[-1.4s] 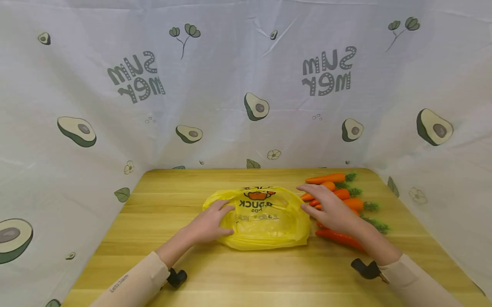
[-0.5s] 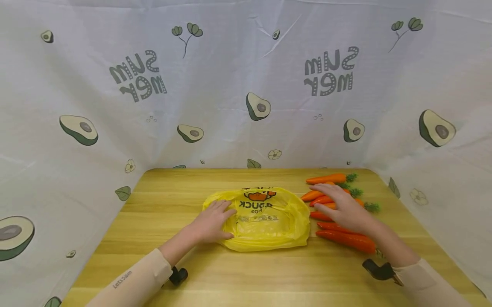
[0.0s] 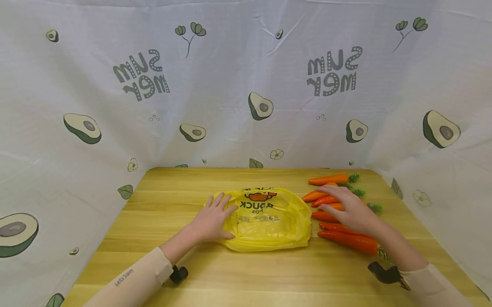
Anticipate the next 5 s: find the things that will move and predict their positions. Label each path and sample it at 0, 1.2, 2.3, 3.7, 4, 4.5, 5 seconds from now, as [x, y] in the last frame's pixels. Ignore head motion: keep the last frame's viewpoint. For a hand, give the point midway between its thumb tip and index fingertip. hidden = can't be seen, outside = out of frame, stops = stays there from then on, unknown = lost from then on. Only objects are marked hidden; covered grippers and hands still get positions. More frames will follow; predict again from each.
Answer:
right hand: [325, 199] [356, 216] [367, 233] [371, 247] stops

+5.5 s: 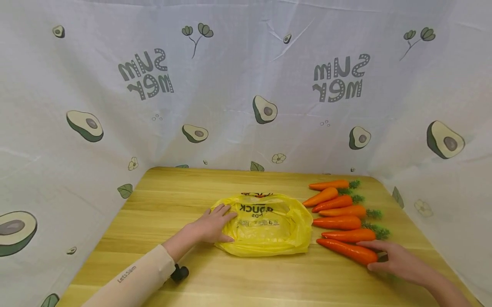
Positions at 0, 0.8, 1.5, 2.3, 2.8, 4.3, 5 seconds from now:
orange carrot with green top: [349, 251] [350, 250] [352, 241] [321, 216] [303, 208] [247, 196] [253, 208]
right hand: [373, 257] [374, 256] [375, 245] [344, 220] [325, 211] [268, 198] [272, 211]

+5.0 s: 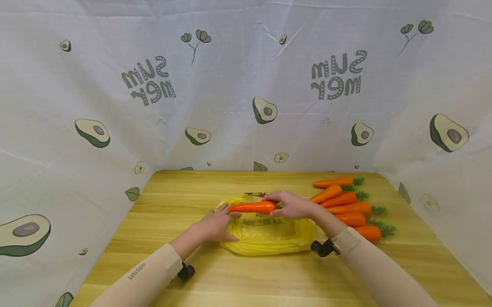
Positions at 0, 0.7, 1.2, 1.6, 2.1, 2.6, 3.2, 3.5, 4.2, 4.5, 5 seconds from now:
orange carrot with green top: [255, 207] [264, 211] [266, 205] [265, 205] [264, 205] [265, 206] [265, 207] [265, 208] [265, 208] [264, 207] [265, 211]
right hand: [274, 209] [283, 211] [285, 207] [286, 206] [284, 205] [285, 207] [285, 209] [285, 210] [284, 210] [284, 210] [283, 214]

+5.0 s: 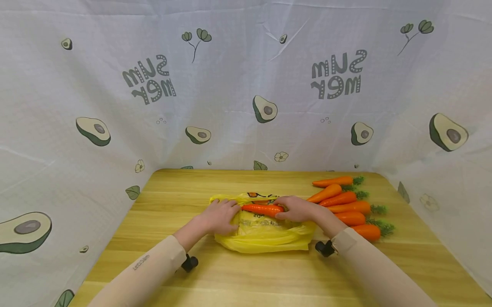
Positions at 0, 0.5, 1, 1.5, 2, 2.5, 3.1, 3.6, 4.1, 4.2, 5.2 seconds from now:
right hand: [283, 213] [283, 214] [282, 215] [283, 210] [283, 207] [284, 205] [284, 204] [283, 205] [284, 205] [284, 203] [328, 207]

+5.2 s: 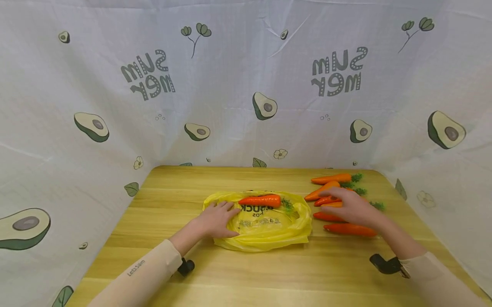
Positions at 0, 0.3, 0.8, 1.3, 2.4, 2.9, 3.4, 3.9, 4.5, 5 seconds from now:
right hand: [327, 204] [336, 206] [340, 209] [343, 211] [353, 214] [337, 222] [369, 223] [372, 228] [372, 232] [372, 233]

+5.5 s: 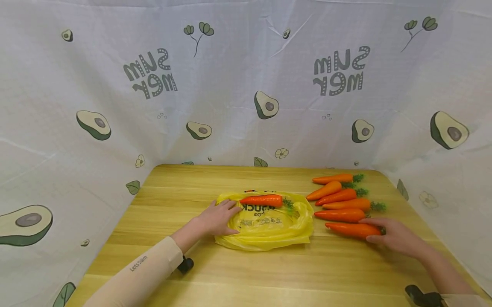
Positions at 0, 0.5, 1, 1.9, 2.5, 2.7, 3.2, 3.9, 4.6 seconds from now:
orange carrot with green top: [354, 230] [355, 227] [356, 222] [349, 213] [333, 204] [326, 201] [307, 197] [290, 196] [274, 197]
right hand: [373, 233] [374, 231] [374, 227] [366, 215] [350, 207] [344, 205] [324, 198] [307, 198] [290, 199]

